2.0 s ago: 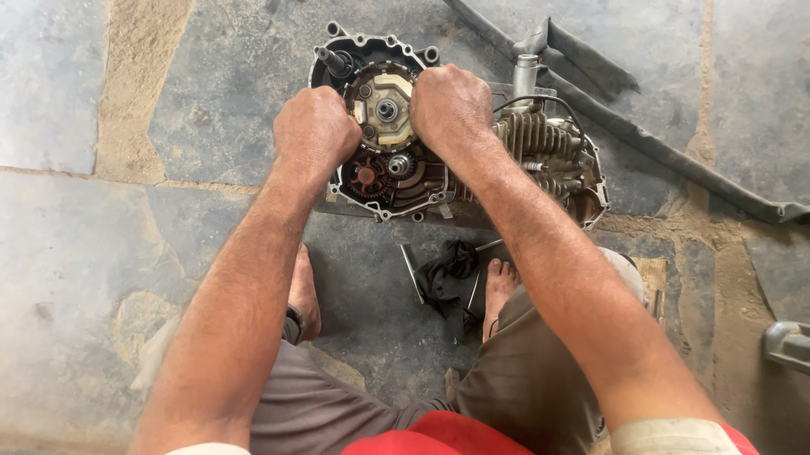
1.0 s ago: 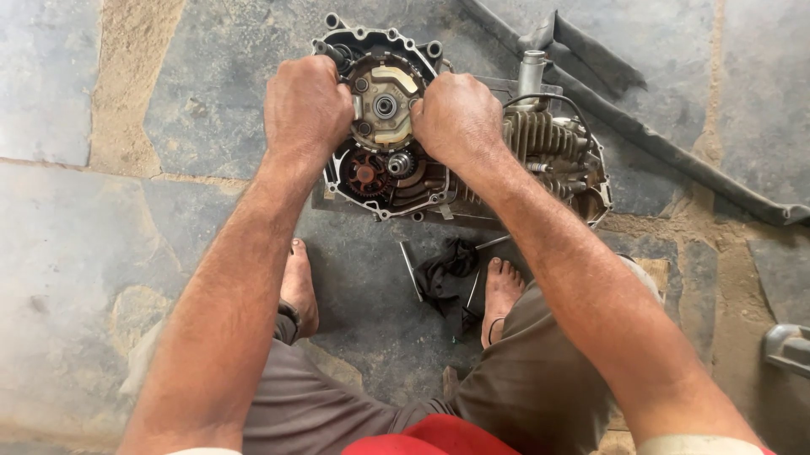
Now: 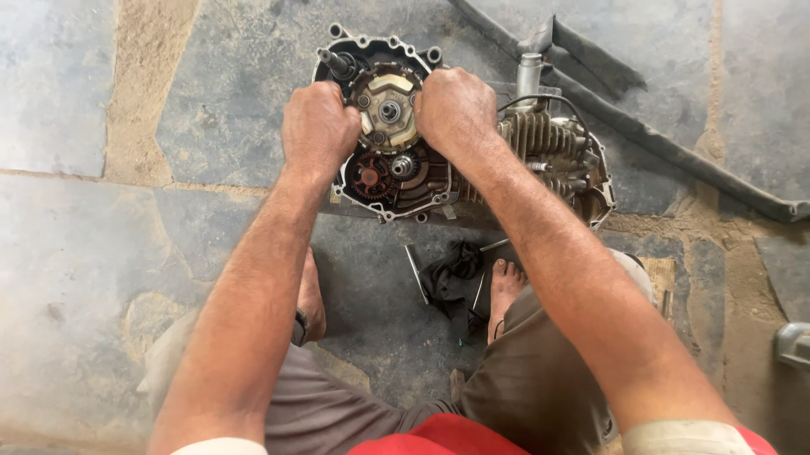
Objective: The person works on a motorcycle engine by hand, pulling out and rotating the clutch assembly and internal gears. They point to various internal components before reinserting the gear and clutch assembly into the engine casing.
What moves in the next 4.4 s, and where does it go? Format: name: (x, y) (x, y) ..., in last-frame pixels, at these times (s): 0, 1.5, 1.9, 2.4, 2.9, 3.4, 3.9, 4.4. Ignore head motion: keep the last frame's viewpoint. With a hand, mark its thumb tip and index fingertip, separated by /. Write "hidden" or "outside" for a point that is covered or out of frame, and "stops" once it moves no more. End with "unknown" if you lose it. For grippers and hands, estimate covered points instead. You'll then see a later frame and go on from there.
left hand: (344, 112)/(344, 116) (346, 126)/(346, 127) (340, 120)/(343, 124) (351, 135)/(348, 142) (354, 119)/(337, 131) (352, 110)/(345, 117) (337, 104)/(335, 103) (348, 128)/(341, 127)
right hand: (419, 97)/(437, 108) (423, 111)/(435, 122) (419, 116)/(437, 127) (418, 92)/(430, 110) (404, 100)/(431, 115) (407, 122)/(434, 133) (419, 108)/(438, 116) (421, 100)/(435, 114)

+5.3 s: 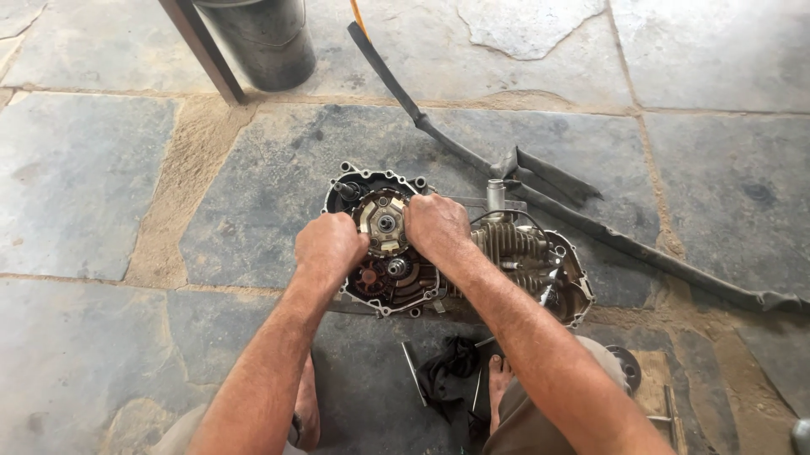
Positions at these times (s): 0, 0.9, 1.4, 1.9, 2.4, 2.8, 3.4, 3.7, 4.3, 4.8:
left hand: (365, 234)/(346, 245) (347, 215)/(348, 222) (349, 230)/(345, 232) (354, 225)/(349, 230) (360, 209)/(350, 219) (356, 210)/(349, 221) (350, 218)/(348, 230) (355, 217)/(350, 227) (355, 218)/(350, 225) (369, 217)/(349, 221)
right hand: (407, 210)/(420, 222) (411, 228)/(424, 240) (412, 213)/(426, 232) (414, 217)/(423, 229) (410, 228)/(425, 237) (415, 231)/(428, 241) (417, 218)/(429, 225) (417, 218)/(430, 225) (405, 224)/(431, 235) (401, 229)/(429, 232)

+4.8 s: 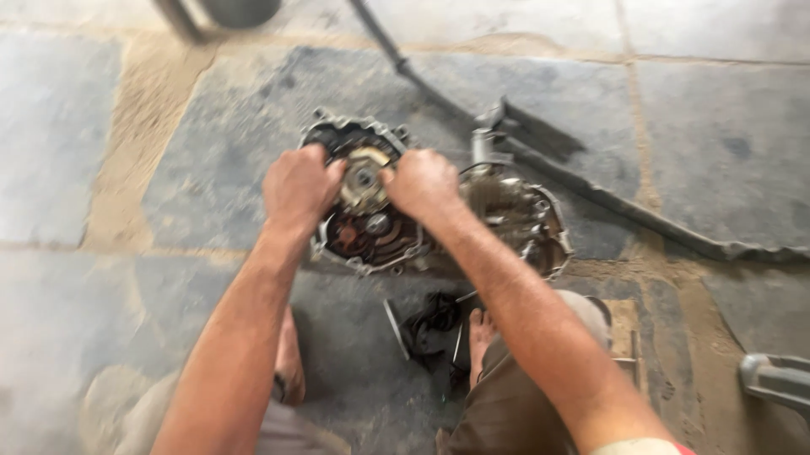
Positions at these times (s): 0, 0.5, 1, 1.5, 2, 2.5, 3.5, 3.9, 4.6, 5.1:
left hand: (344, 162)/(321, 167) (336, 157)/(326, 166) (329, 170)/(319, 177) (330, 181)/(320, 181) (328, 167)/(319, 172) (326, 164)/(317, 172) (323, 174)/(322, 180) (324, 177)/(321, 180) (330, 163)/(324, 166) (323, 170)/(320, 182)
right hand: (380, 176)/(409, 179) (390, 184)/(401, 187) (396, 168)/(404, 182) (379, 171)/(404, 181) (390, 180)/(406, 188) (390, 175)/(408, 188) (391, 168)/(407, 180) (391, 165)/(407, 177) (385, 174)/(405, 189) (390, 174)/(404, 189)

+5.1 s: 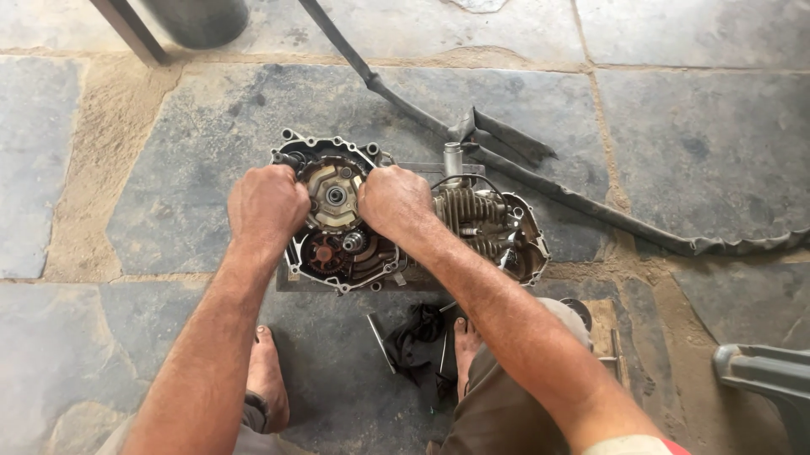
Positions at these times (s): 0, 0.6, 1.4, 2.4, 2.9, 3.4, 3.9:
left hand: (295, 186)/(292, 198) (312, 192)/(295, 194) (303, 179)/(294, 189) (298, 186)/(294, 195) (297, 190)/(296, 199) (289, 183)/(289, 195) (296, 211)/(290, 215)
right hand: (363, 187)/(378, 201) (360, 192)/(379, 198) (367, 194)/(378, 200) (365, 183)/(384, 195) (363, 180)/(381, 191) (365, 184)/(383, 196) (347, 159)/(364, 168)

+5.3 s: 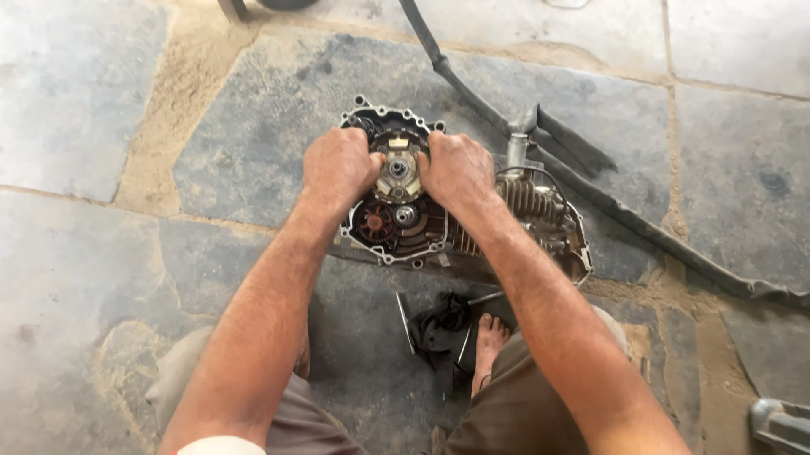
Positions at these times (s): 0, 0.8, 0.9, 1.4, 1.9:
left hand: (384, 157)/(358, 155) (388, 168)/(354, 163) (387, 170)/(354, 163) (385, 187)/(352, 174) (387, 193)/(355, 169)
right hand: (418, 156)/(436, 156) (434, 176)/(448, 165) (442, 179)/(453, 165) (486, 189)/(476, 174) (522, 202)/(510, 178)

